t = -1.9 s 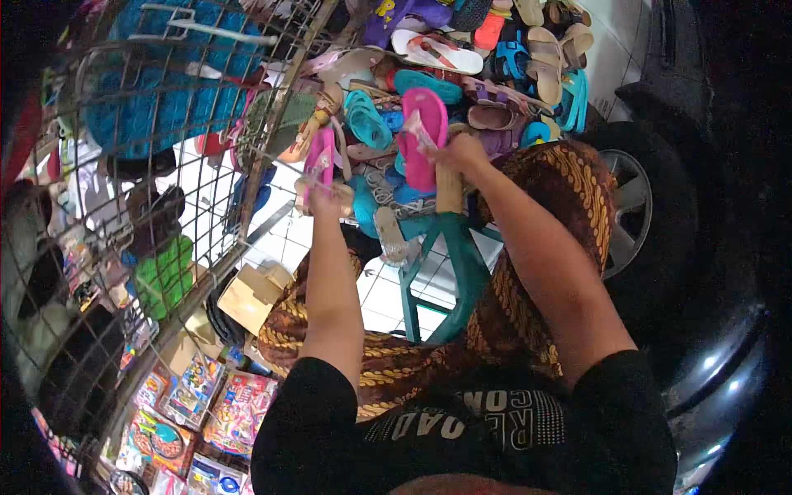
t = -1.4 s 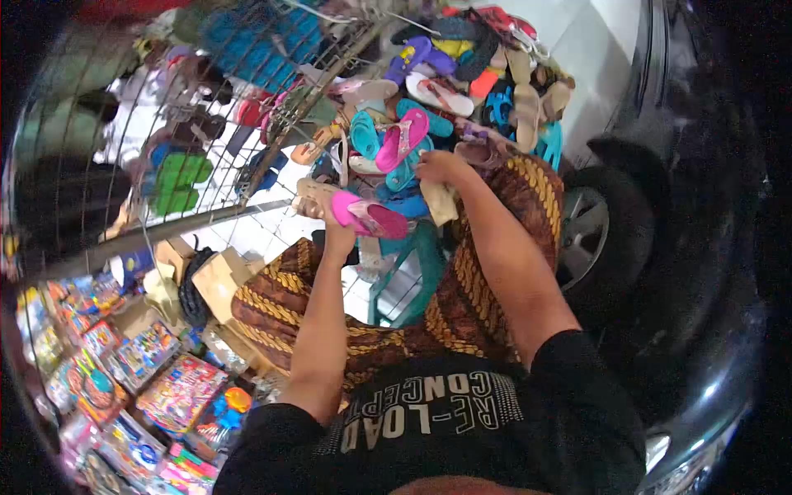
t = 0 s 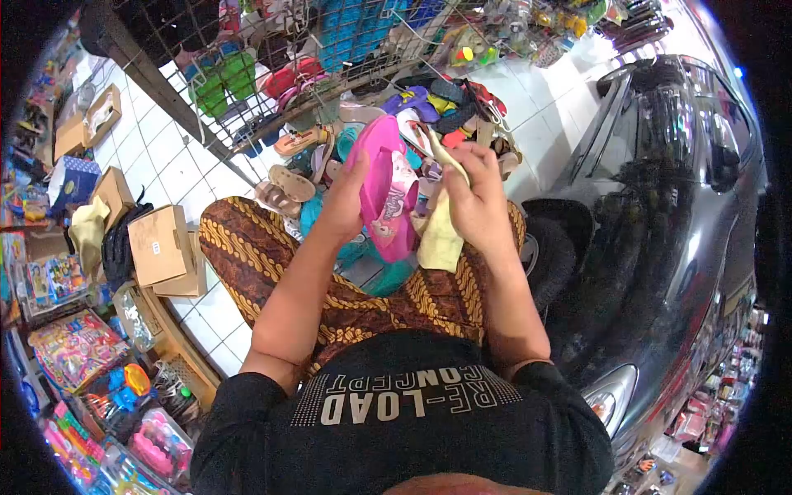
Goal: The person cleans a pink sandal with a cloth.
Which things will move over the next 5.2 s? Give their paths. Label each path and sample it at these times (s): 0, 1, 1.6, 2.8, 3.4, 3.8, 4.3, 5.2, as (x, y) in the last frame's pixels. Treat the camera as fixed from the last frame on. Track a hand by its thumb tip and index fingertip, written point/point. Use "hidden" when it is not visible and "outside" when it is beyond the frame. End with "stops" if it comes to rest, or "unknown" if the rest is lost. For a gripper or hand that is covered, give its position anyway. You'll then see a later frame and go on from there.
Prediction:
pink flip-flop with printed strap: (385, 188) (360, 164) (347, 178) (370, 202) (381, 211) (391, 200) (369, 167) (331, 162)
pale yellow cloth: (441, 223) (413, 270) (400, 272) (405, 164) (413, 158) (457, 224) (415, 294) (433, 288)
left hand: (363, 147)/(385, 135) (326, 152)/(346, 121) (368, 223)/(307, 148) (316, 134)/(373, 127) (336, 137)/(390, 140) (339, 142)/(399, 140) (318, 158)/(368, 133) (255, 140)/(314, 105)
right hand: (451, 170)/(449, 149) (378, 211)/(367, 182) (381, 196)/(378, 177) (426, 199)/(406, 187) (435, 188)/(418, 174) (452, 177)/(443, 155) (382, 218)/(377, 190) (396, 236)/(380, 212)

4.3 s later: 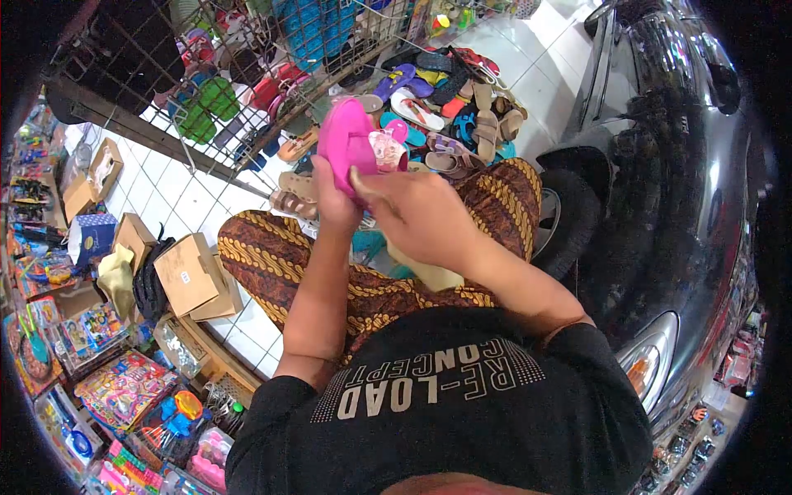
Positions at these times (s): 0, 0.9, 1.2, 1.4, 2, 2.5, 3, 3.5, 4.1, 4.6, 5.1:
pink flip-flop with printed strap: (355, 152) (319, 156) (330, 161) (354, 159) (353, 159) (336, 157) (346, 163) (372, 178) (380, 187) (378, 184) (355, 145)
pale yellow cloth: (423, 266) (437, 257) (387, 188) (393, 200) (410, 235) (431, 244) (464, 236) (399, 141) (414, 157) (420, 125) (389, 238)
left hand: (303, 155)/(347, 120) (240, 154)/(289, 107) (258, 148)/(308, 109) (285, 148)/(335, 112) (286, 146)/(330, 109) (268, 148)/(314, 110) (272, 140)/(329, 107) (308, 135)/(367, 117) (335, 127)/(392, 128) (328, 129)/(382, 126) (316, 142)/(352, 124)
right hand: (375, 198)/(364, 172) (389, 212)/(368, 192) (402, 202)/(387, 183) (389, 176)/(382, 164) (384, 167)/(384, 159) (386, 206)/(369, 192) (424, 213)/(401, 199) (416, 173)/(400, 161) (424, 172)/(404, 160) (446, 140)/(429, 127) (359, 193)/(350, 175)

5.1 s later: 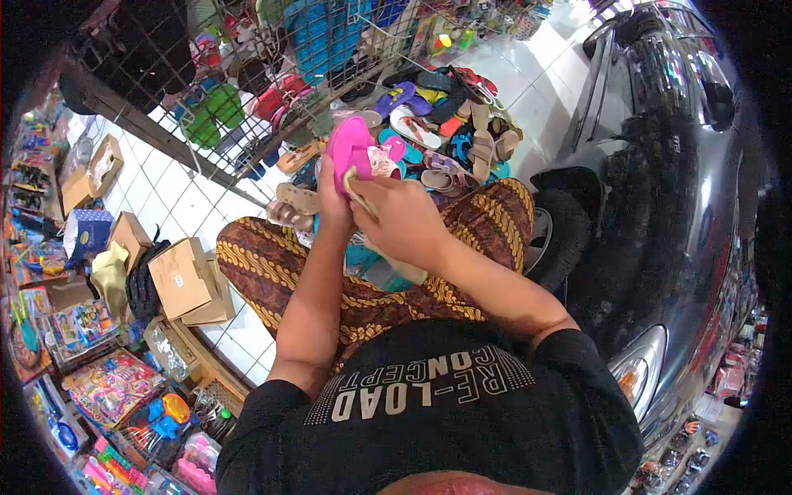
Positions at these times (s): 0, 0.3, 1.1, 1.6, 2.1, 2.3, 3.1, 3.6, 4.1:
pink flip-flop with printed strap: (356, 158) (348, 162) (350, 172) (342, 172) (338, 172) (340, 175) (331, 184) (345, 176) (356, 174)
pale yellow cloth: (386, 247) (397, 254) (389, 214) (384, 190) (426, 247) (460, 242) (481, 204) (381, 201) (448, 208)
left hand: (320, 154)/(355, 138) (341, 185)/(335, 142) (291, 158)/(334, 129) (280, 154)/(319, 125) (275, 157)/(315, 126) (278, 156)/(320, 127) (277, 154)/(330, 124) (285, 147)/(345, 121) (299, 150)/(356, 127)
right hand: (360, 204)/(352, 187) (369, 179)/(375, 172) (391, 192)/(383, 179) (399, 207)/(389, 193) (401, 211)/(388, 187) (432, 206)/(408, 195) (499, 142)/(445, 140) (383, 210)/(383, 188) (369, 199)/(369, 190)

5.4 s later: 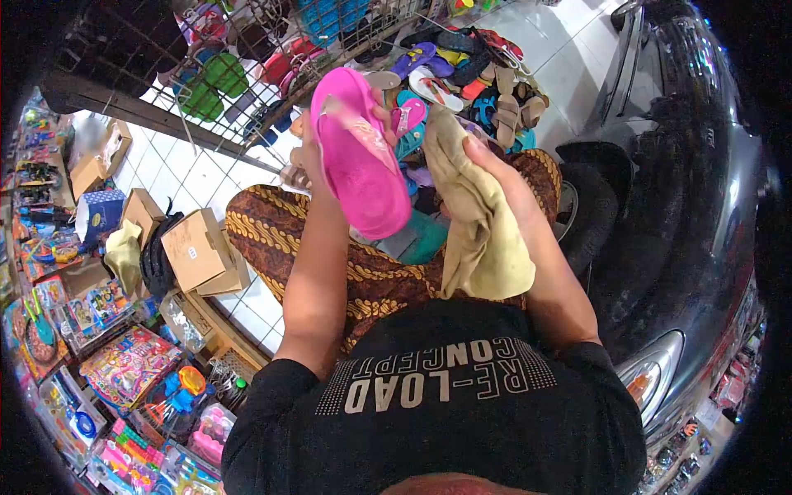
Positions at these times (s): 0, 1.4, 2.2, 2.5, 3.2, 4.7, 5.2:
pink flip-flop with printed strap: (359, 153) (358, 148) (357, 155) (371, 149) (369, 145) (336, 162) (318, 60)
pale yellow cloth: (478, 210) (501, 212) (471, 195) (449, 160) (408, 149) (452, 182) (507, 122)
left hand: (303, 109)/(372, 88) (291, 119)/(345, 94) (297, 119)/(360, 90) (297, 119)/(361, 89) (300, 124)/(357, 90) (275, 122)/(335, 89) (165, 20)/outside
right hand: (467, 143)/(436, 132) (498, 139)/(462, 152) (491, 127)/(452, 129) (432, 164)/(435, 143) (404, 154)/(408, 139) (485, 139)/(465, 111) (527, 118)/(525, 104)

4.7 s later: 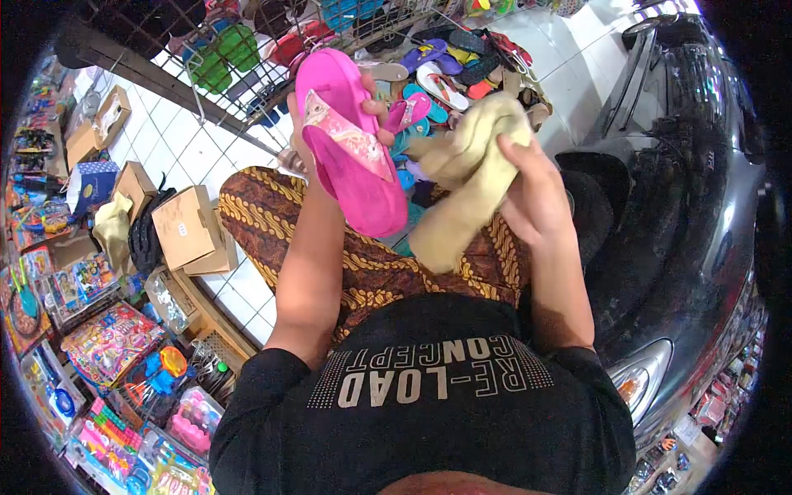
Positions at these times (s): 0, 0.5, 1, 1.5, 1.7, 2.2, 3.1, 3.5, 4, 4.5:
pink flip-flop with printed strap: (349, 142) (362, 29) (507, 13) (551, 19) (547, 33) (549, 47) (553, 42) (510, 18) (537, 34) (471, 23)
pale yellow cloth: (468, 173) (526, 121) (551, 145) (594, 135) (611, 138) (592, 127) (549, 117) (591, 177) (625, 124) (584, 154)
left hand: (290, 96)/(357, 69) outside unknown
right hand: (506, 134)/(486, 105) (546, 119)/(544, 107) (573, 129)/(559, 121) (616, 136)/(600, 124) (647, 135)/(623, 114) (585, 141)/(582, 120) (523, 155)/(540, 107) (585, 177)/(586, 140) (606, 140)/(637, 102) (597, 175)/(582, 136)

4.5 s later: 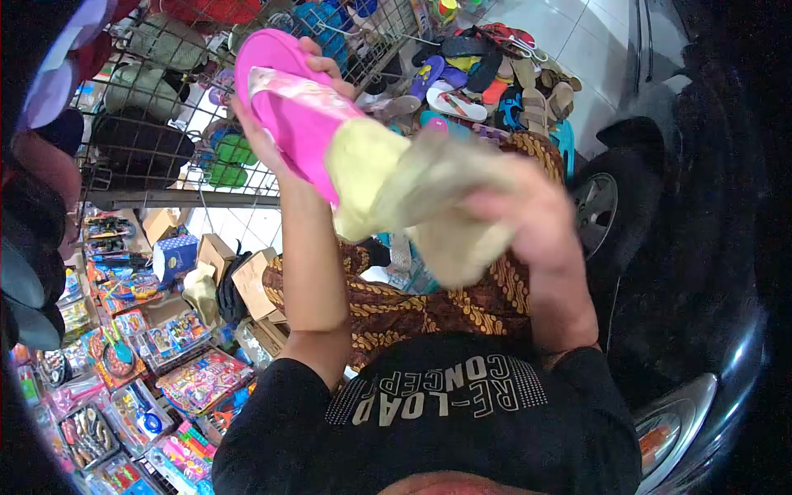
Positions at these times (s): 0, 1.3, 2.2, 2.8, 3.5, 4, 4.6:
pink flip-flop with printed strap: (297, 114) (330, 157) (259, 190) (233, 203) (262, 204) (278, 189) (287, 182)
pale yellow cloth: (421, 198) (379, 151) (336, 199) (348, 271) (332, 237) (315, 216) (382, 201)
left hand: (234, 97)/(295, 40) (260, 165)/(285, 123) (197, 220)/(212, 155) (183, 261)/(190, 176) (202, 219)/(207, 153) (214, 206)/(230, 141) (246, 224)/(251, 169)
right hand: (455, 214)/(416, 174) (417, 126)/(392, 111) (340, 230)/(316, 177) (337, 289)/(341, 257) (341, 277)/(309, 241) (330, 251)/(308, 182) (386, 159)/(366, 152)

